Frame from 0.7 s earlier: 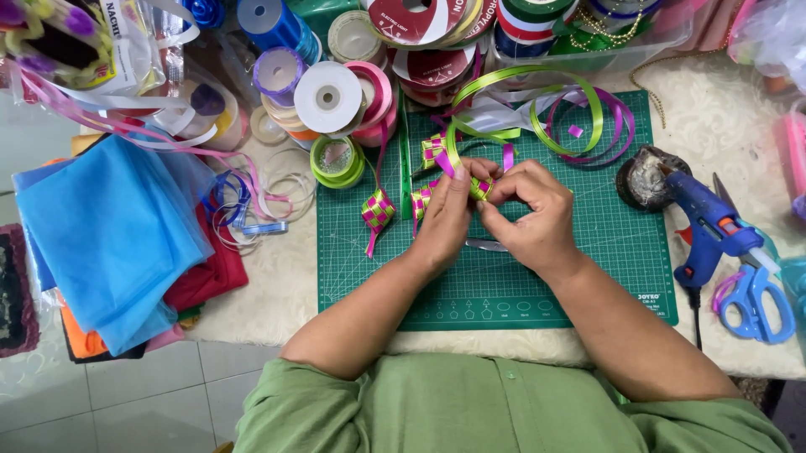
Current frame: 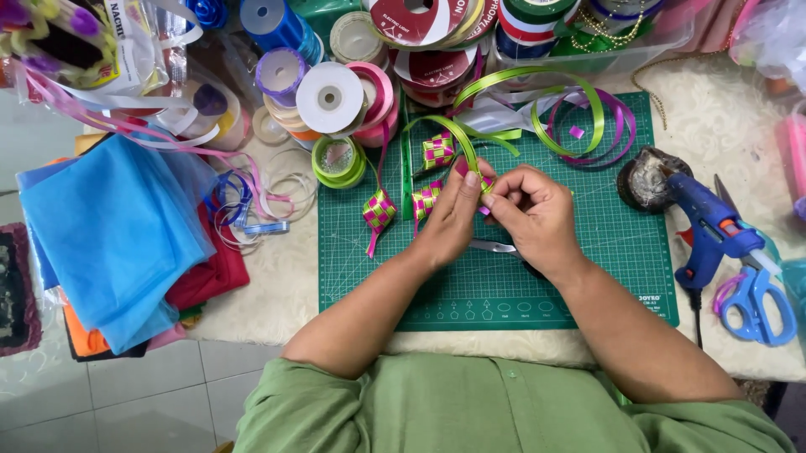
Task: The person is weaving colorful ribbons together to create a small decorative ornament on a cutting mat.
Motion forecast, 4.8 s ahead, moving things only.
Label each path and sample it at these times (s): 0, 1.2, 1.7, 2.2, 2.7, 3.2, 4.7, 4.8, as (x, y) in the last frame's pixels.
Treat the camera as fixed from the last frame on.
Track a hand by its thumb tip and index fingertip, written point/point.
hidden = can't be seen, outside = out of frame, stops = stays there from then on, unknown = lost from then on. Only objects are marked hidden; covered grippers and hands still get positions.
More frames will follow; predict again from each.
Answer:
green and magenta woven ribbon ornament with long tails: (482, 186) (480, 185) (479, 183) (471, 175) (473, 175) (489, 160) (472, 161) (476, 164)
left hand: (469, 172)/(493, 172) (452, 168)/(480, 169) (446, 168)/(476, 169) (443, 161)/(468, 163) (442, 157)/(473, 158) (442, 154)/(419, 125) (480, 181)/(461, 145) (485, 184)/(464, 145)
right hand: (482, 196)/(489, 198) (482, 202)/(493, 216) (484, 202)/(497, 217) (500, 188)/(502, 205) (482, 188)/(492, 163) (508, 171)/(513, 160) (499, 193)/(497, 190) (506, 182)/(502, 171)

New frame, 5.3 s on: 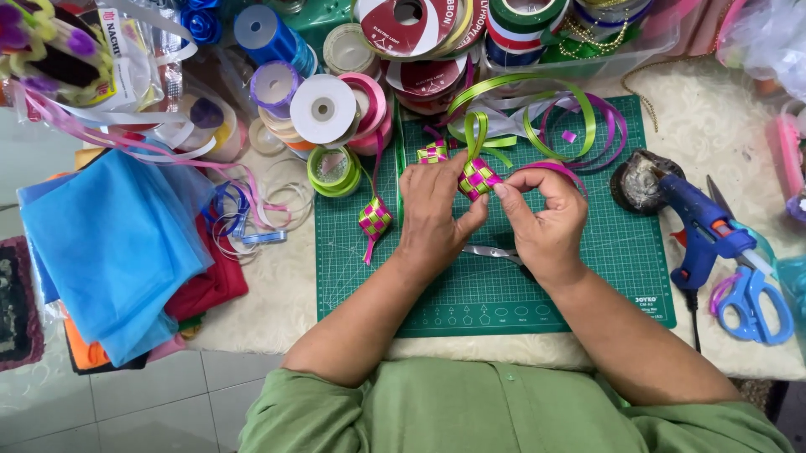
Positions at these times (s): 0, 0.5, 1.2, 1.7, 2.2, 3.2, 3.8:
green and magenta woven ribbon ornament with long tails: (477, 179) (478, 180) (471, 175) (476, 180) (472, 178) (504, 180) (473, 164)
left hand: (485, 193)/(467, 153) (488, 197)/(469, 156) (478, 188)/(457, 149) (491, 196)/(467, 152) (485, 190)/(463, 148) (500, 203)/(506, 185) (466, 176)/(460, 146)
right hand: (497, 182)/(504, 185) (496, 188)/(508, 188) (493, 202)/(504, 204) (493, 195)/(500, 198) (495, 198)/(499, 200) (522, 170)/(523, 173) (496, 182)/(498, 174)

